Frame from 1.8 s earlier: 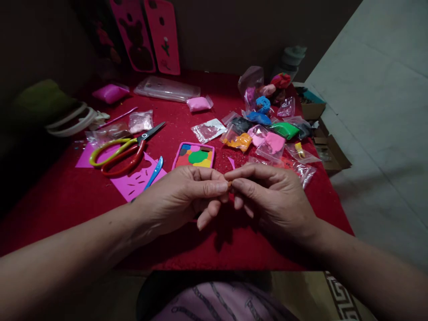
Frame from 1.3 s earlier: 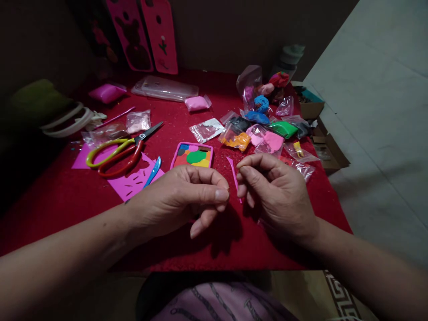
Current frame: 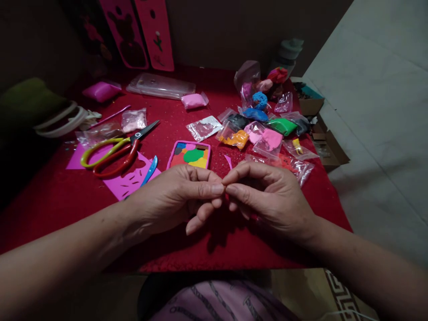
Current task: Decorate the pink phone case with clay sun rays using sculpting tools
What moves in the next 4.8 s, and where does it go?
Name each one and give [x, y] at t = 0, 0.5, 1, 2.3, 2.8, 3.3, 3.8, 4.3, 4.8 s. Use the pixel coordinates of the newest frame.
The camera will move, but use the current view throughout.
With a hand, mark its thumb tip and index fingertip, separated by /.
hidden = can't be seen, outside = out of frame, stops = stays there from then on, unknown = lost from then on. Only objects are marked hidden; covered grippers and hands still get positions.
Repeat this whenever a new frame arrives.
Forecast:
left hand: [225, 189]/[221, 206] [226, 196]/[222, 207] [221, 175]/[216, 194] [232, 243]/[238, 248] [232, 254]/[216, 239] [234, 215]/[223, 225] [223, 192]/[226, 209] [225, 196]/[218, 205] [225, 208]/[205, 205]
right hand: [224, 188]/[225, 186] [233, 172]/[234, 177] [236, 171]/[235, 171] [238, 172]/[238, 169] [242, 167]/[238, 165] [245, 162]/[236, 161] [242, 163]/[243, 164] stops

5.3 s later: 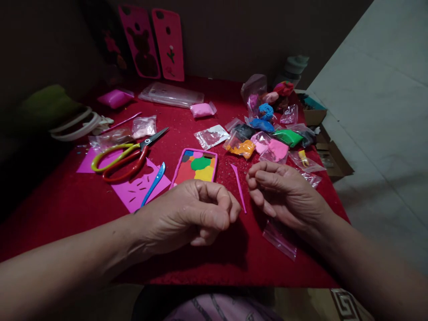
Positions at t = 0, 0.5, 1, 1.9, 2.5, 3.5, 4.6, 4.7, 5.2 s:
left hand: [238, 223]/[222, 222] [230, 223]/[222, 222] [234, 212]/[233, 226] [229, 193]/[239, 211] [228, 228]/[220, 226] [134, 194]/[139, 198] [126, 192]/[134, 189] [128, 192]/[137, 189] [137, 196]/[137, 195]

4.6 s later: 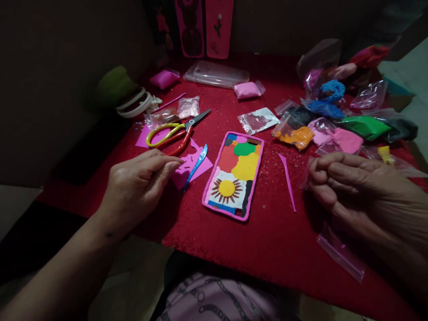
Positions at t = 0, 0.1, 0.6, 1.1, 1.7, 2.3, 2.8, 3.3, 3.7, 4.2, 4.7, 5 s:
left hand: [176, 166]/[181, 164] [178, 166]/[183, 165] [184, 171]/[184, 171] [150, 154]/[156, 149] [280, 175]/[280, 171] [309, 185]/[311, 181] [290, 162]/[293, 175] [285, 163]/[290, 170] [279, 157]/[280, 171] [283, 166]/[276, 174] [289, 197]/[295, 204] [292, 199]/[292, 202]
right hand: [322, 170]/[326, 160] [322, 169]/[323, 162] [319, 171]/[320, 162] [319, 172]/[320, 164] [311, 173]/[296, 175] [320, 186]/[317, 199] [324, 186]/[299, 178] [326, 173]/[298, 166] [330, 169]/[304, 163] [327, 169]/[304, 163] [324, 172]/[304, 164] [323, 174]/[301, 165]

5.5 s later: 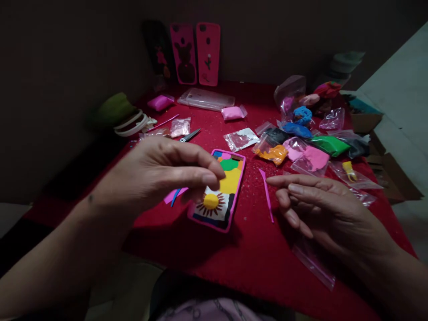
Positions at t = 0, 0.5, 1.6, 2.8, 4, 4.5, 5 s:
blue sculpting tool: [177, 193] [177, 193] [177, 193] [177, 193] [177, 193] [182, 189] [214, 290]
left hand: [220, 180]/[220, 182] [156, 173]/[153, 175] [158, 176]/[163, 177] [163, 174]/[165, 174] [188, 180]/[185, 169] [188, 173]/[181, 180] [235, 271]/[218, 270]
right hand: [285, 189]/[272, 182] [283, 191]/[273, 181] [282, 187]/[273, 178] [283, 191]/[276, 179] [275, 201]/[264, 196] [270, 209]/[260, 205] [240, 226]/[242, 238]

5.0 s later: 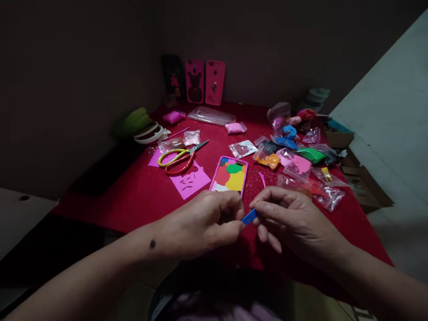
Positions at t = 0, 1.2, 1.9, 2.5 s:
blue sculpting tool: [249, 217] [161, 160] [172, 169] [174, 164]
left hand: [251, 229]/[239, 230] [178, 165]/[182, 169] [188, 175]/[187, 177] [184, 170]/[184, 176]
right hand: [253, 202]/[253, 213] [250, 170]/[248, 184] [247, 171]/[248, 187] [247, 172]/[248, 190]

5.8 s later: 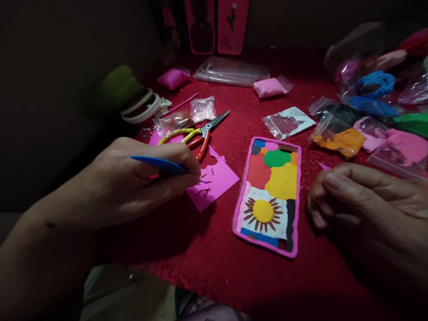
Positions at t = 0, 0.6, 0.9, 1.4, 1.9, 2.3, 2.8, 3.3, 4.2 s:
blue sculpting tool: [167, 166] [173, 167] [175, 167] [176, 167] [165, 152] [209, 149] [251, 168] [229, 172] [240, 187]
small brown clay sun ray: [203, 177] [203, 177] [203, 177] [203, 177] [216, 171] [264, 185] [301, 201] [288, 195] [289, 196]
left hand: [198, 179]/[196, 188] [198, 178]/[196, 184] [200, 179]/[198, 182] [201, 184]/[201, 189] [197, 169]/[191, 169] [239, 170]/[239, 180] [276, 184]/[287, 191] [262, 192]/[261, 186] [274, 203]/[269, 201]
right hand: [326, 180]/[324, 208] [322, 180]/[321, 203] [322, 180]/[321, 202] [321, 180]/[322, 202] [324, 175]/[323, 204] [326, 174]/[327, 204] [325, 171]/[339, 207] [326, 171]/[335, 207] [320, 174]/[334, 206]

